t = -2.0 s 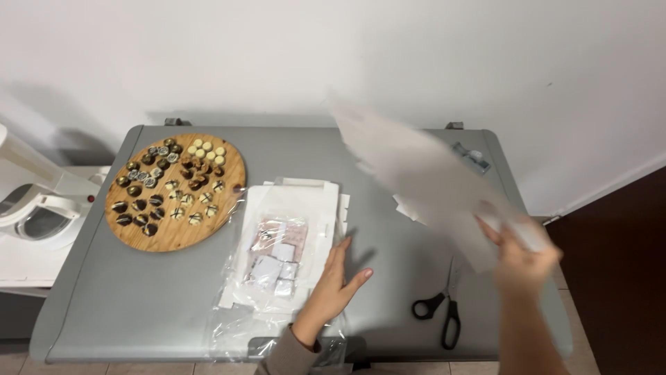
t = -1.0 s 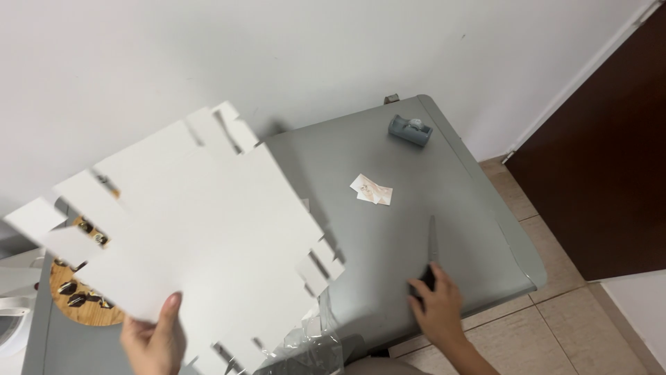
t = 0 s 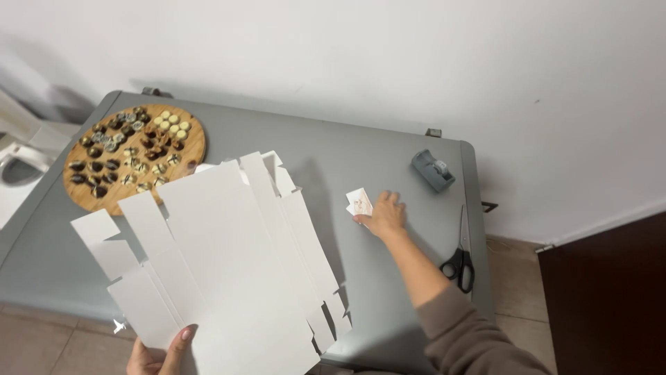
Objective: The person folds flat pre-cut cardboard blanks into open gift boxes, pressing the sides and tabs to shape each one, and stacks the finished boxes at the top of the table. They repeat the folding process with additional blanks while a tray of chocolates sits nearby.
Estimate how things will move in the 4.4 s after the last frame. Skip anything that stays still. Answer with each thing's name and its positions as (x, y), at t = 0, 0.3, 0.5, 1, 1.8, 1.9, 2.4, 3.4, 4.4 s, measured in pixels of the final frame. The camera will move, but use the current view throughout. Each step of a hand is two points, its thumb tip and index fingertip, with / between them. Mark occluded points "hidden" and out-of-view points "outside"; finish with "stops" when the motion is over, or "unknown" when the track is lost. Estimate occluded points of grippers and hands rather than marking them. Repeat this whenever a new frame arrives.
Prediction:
white pre-cut cardboard box blank: (224, 271) (254, 270) (286, 263) (304, 219) (250, 129) (283, 187) (327, 287) (350, 290) (350, 296)
small white and pink cards: (360, 203) (364, 206) (413, 208) (426, 216) stops
clear plastic bag of flat box blanks: (208, 167) (208, 167) (208, 167) (208, 167) (208, 167) (208, 167) (208, 167) (181, 247) (182, 242)
left hand: (187, 328)/(168, 314) (220, 327)/(208, 318) (257, 311)/(248, 314) (285, 267)/(266, 253) (231, 194)/(209, 189) (261, 241)/(238, 231) (332, 361)/(322, 340) (275, 228)/(275, 204) (325, 257)/(336, 228)
right hand: (357, 222)/(387, 198) (366, 220)/(381, 211) (413, 215)/(422, 213) (328, 339)/(331, 322) outside (355, 329)/(357, 318) (351, 250)/(353, 212) (366, 256)/(373, 232) (363, 266)/(361, 230)

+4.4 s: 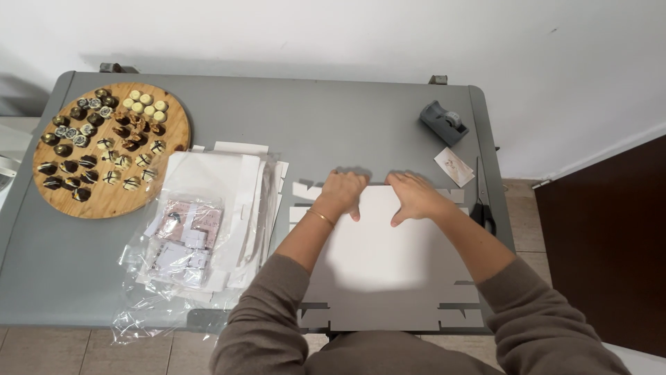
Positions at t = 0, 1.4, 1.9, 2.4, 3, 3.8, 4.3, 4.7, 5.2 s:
white pre-cut cardboard box blank: (385, 255) (380, 277) (383, 277) (381, 267) (377, 278) (379, 264) (376, 273) stops
left hand: (353, 220)/(359, 189) (365, 266)/(352, 224) (358, 222)/(362, 216) (349, 203)/(364, 196) (338, 235)/(347, 213) (358, 202)/(359, 194) (358, 222)/(361, 213) (332, 239)/(331, 212) (360, 226)/(357, 218)
right hand: (395, 225)/(388, 188) (393, 263)/(408, 224) (399, 220)/(391, 211) (389, 208)/(379, 197) (406, 231)/(390, 210) (376, 206)/(372, 194) (377, 217)/(374, 211) (428, 229)/(410, 211) (372, 227)/(373, 219)

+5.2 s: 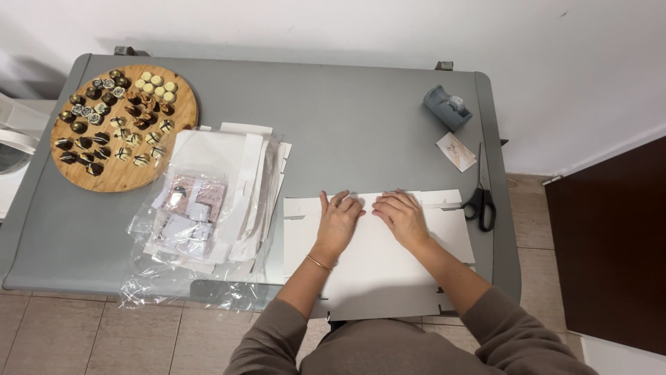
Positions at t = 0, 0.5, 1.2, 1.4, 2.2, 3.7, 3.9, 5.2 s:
white pre-cut cardboard box blank: (379, 257) (379, 258) (377, 257) (378, 254) (375, 256) (379, 240) (375, 218) (384, 227)
left hand: (362, 213)/(360, 205) (368, 215)/(361, 209) (355, 209)/(352, 201) (353, 205)/(349, 198) (328, 209)/(342, 199) (327, 186)/(333, 179) (314, 172)/(317, 165) (353, 205)/(355, 159)
right hand: (374, 214)/(375, 206) (373, 211)/(373, 208) (382, 208)/(386, 199) (382, 203)/(386, 196) (404, 208)/(403, 199) (417, 181)/(420, 154) (430, 199)/(452, 172) (384, 180)/(374, 164)

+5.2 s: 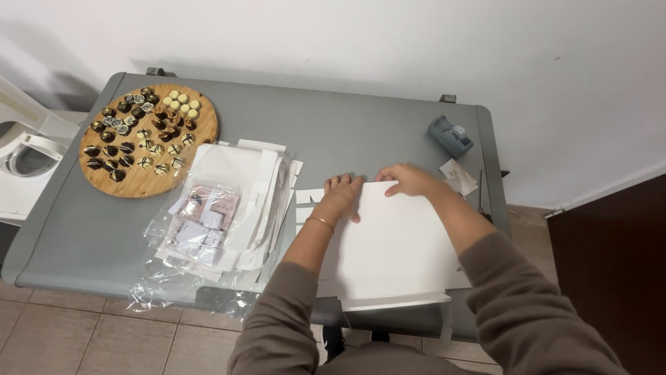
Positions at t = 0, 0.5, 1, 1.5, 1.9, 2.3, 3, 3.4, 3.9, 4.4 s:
white pre-cut cardboard box blank: (387, 245) (385, 256) (378, 263) (384, 258) (385, 266) stops
left hand: (357, 222)/(361, 177) (357, 213)/(360, 208) (374, 268)/(370, 221) (356, 209)/(364, 200) (365, 218)/(370, 213) (357, 244)/(351, 211) (369, 207)/(373, 197) (369, 221)/(373, 214) (340, 231)/(338, 212) (368, 227)/(367, 219)
right hand: (388, 199)/(378, 183) (397, 217)/(393, 208) (378, 269)/(383, 226) (388, 216)/(381, 205) (389, 217)/(384, 214) (422, 235)/(405, 217) (386, 213)/(381, 201) (388, 219)/(384, 214) (433, 234)/(426, 216) (376, 228)/(378, 222)

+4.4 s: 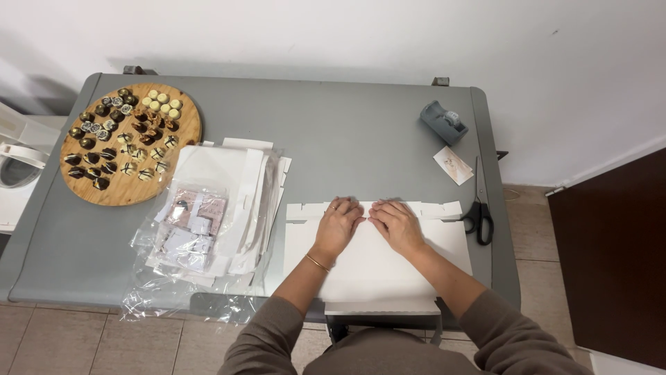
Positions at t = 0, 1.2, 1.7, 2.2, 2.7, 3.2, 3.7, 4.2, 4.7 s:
white pre-cut cardboard box blank: (379, 258) (378, 261) (375, 258) (377, 257) (381, 262) (381, 251) (386, 240) (378, 193) (382, 244)
left hand: (363, 219)/(361, 210) (349, 217)/(348, 207) (336, 216)/(340, 206) (332, 213)/(339, 208) (342, 230)/(331, 203) (337, 207)/(340, 198) (331, 187)/(344, 177) (307, 236)/(301, 236) (340, 209)/(332, 173)
right hand: (371, 220)/(372, 213) (389, 219)/(392, 210) (401, 213)/(400, 207) (409, 217)/(405, 207) (411, 223)/(421, 202) (420, 202)/(420, 197) (425, 192)/(450, 156) (431, 162)/(437, 146) (416, 204)/(421, 178)

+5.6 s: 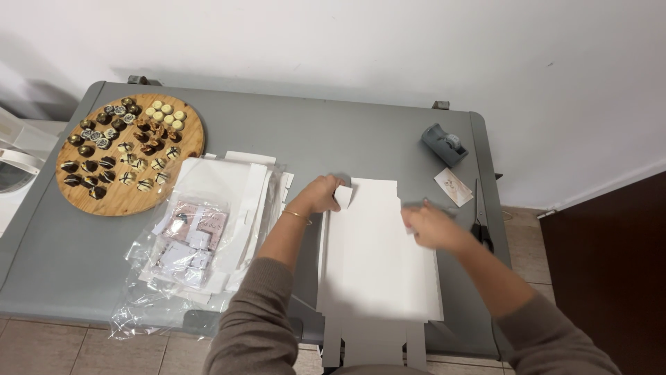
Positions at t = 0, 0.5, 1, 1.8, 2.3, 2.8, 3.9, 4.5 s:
left hand: (336, 209)/(342, 193) (336, 228)/(341, 219) (338, 222)/(343, 213) (372, 220)/(359, 211) (354, 191)/(362, 182) (356, 209)/(357, 205) (363, 198)/(360, 199) (358, 204)/(360, 205)
right hand: (423, 231)/(411, 226) (388, 205)/(397, 187) (379, 199)/(370, 190) (384, 220)/(368, 213) (382, 198)/(373, 185) (383, 205)/(381, 201) (386, 200)/(382, 197) (382, 211)/(381, 204)

